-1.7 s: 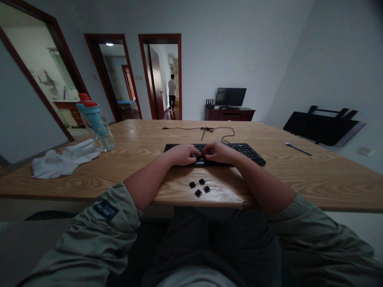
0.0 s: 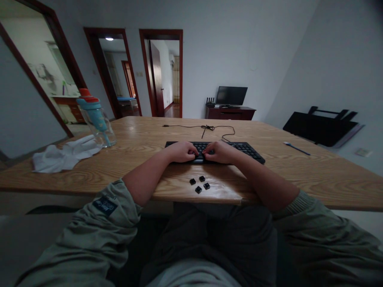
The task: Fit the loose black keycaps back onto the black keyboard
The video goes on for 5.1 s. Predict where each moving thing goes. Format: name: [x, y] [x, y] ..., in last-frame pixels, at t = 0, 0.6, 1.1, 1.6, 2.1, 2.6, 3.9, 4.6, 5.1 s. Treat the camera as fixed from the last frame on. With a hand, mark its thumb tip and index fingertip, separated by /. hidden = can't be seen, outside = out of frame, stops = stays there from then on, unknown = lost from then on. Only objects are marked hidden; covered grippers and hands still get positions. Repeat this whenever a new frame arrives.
black keycap: [202, 179] [202, 179] [202, 179] [202, 179] [202, 178] hidden [198, 143] stops
left hand: [194, 157]/[199, 157] [193, 157]/[198, 157] [193, 157]/[197, 157] [192, 153]/[195, 154] [202, 180]/[203, 175] [200, 162]/[199, 159] [200, 142]/[197, 145] [200, 143]/[199, 141] [200, 142]/[198, 141]
right hand: [206, 158]/[204, 158] [204, 157]/[203, 158] [202, 157]/[203, 157] [209, 152]/[205, 153] [208, 155]/[204, 158] [213, 145]/[209, 144] [201, 147]/[199, 144] [203, 145]/[201, 147] [202, 144]/[201, 143]

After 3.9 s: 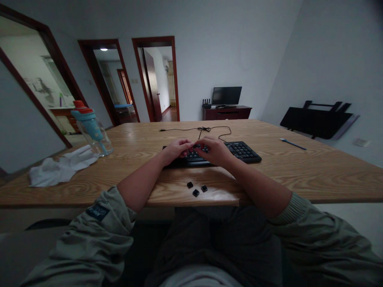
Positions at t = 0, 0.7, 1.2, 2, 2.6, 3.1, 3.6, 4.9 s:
black keycap: [194, 146] [196, 145] [195, 143] [197, 145] [197, 146] [199, 145] [201, 147] [171, 152]
left hand: [196, 144]/[193, 148] [195, 146]/[195, 144] [195, 145]/[194, 144] [194, 150]/[196, 146] [194, 151]/[196, 146] [198, 150]/[198, 146] [198, 150]/[202, 147] [171, 153]/[172, 153]
right hand: [197, 150]/[195, 147] [199, 148]/[197, 149] [197, 146]/[197, 145] [198, 146]/[198, 147] [199, 149]/[200, 147] [200, 146]/[200, 148] [201, 148]/[202, 150] [202, 156]/[201, 156]

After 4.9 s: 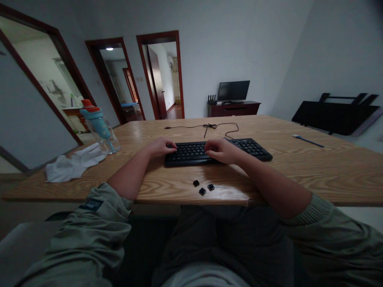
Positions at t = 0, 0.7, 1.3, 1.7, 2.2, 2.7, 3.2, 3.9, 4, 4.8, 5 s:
left hand: [176, 151]/[177, 151] [175, 151]/[177, 151] [175, 151]/[176, 150] [175, 150]/[177, 149] [175, 150]/[176, 149] [174, 150]/[177, 150] [171, 152]/[176, 151] stops
right hand: [208, 154]/[207, 154] [207, 154]/[206, 155] [206, 154]/[207, 155] [206, 154]/[207, 156] [206, 154]/[207, 155] [206, 154]/[207, 155] [206, 154]/[207, 155] [207, 153]/[208, 155] [208, 153]/[209, 155] [218, 140]/[220, 145] [219, 140]/[221, 144]

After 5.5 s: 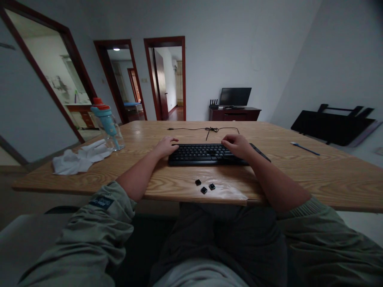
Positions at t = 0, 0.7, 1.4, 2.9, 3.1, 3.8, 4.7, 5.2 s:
black keycap: [197, 183] [197, 183] [197, 183] [206, 143] [207, 144] [202, 146] [204, 147] [200, 147]
left hand: [177, 146]/[178, 141] [190, 150]/[189, 141] [191, 149]/[190, 140] [194, 150]/[195, 141] [202, 152]/[203, 145] [202, 152]/[200, 148] stops
right hand: [222, 142]/[224, 146] [213, 150]/[214, 152] [202, 180]/[198, 173] [208, 145]/[206, 144] [208, 144]/[207, 143] [203, 145]/[204, 149] [204, 149]/[206, 153] [201, 151]/[202, 148]

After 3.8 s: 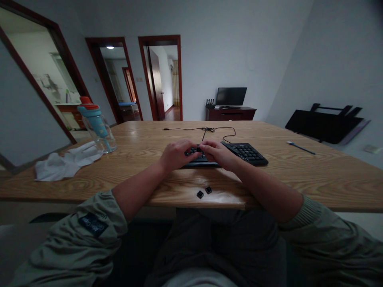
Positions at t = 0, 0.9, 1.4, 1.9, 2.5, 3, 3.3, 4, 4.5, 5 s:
black keycap: [199, 147] [200, 148] [196, 148] [197, 148] [207, 149] stops
left hand: [198, 154]/[196, 150] [198, 154]/[198, 150] [196, 153]/[196, 150] [196, 153]/[196, 149] [178, 138]/[177, 139] [171, 135]/[171, 138] stops
right hand: [200, 147]/[200, 150] [200, 150]/[202, 155] [197, 152]/[199, 150] [199, 150]/[198, 149] [209, 152]/[206, 150] [208, 155]/[205, 155] stops

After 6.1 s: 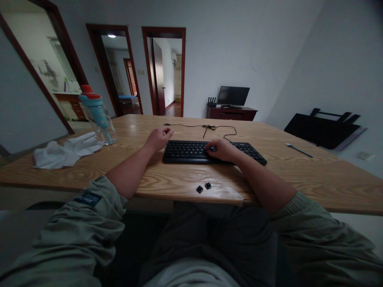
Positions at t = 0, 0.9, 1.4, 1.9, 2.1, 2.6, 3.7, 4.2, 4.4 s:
left hand: [173, 131]/[173, 135] [173, 131]/[173, 135] [173, 131]/[173, 135] [173, 131]/[172, 136] [174, 133]/[173, 137] [183, 141]/[183, 143] [195, 156]/[196, 150] [198, 159]/[199, 153] [207, 185]/[209, 174]
right hand: [209, 152]/[205, 151] [210, 151]/[206, 150] [210, 152]/[205, 150] [209, 152]/[205, 152] [209, 152]/[205, 152] [212, 148]/[207, 148] [216, 141]/[211, 142] stops

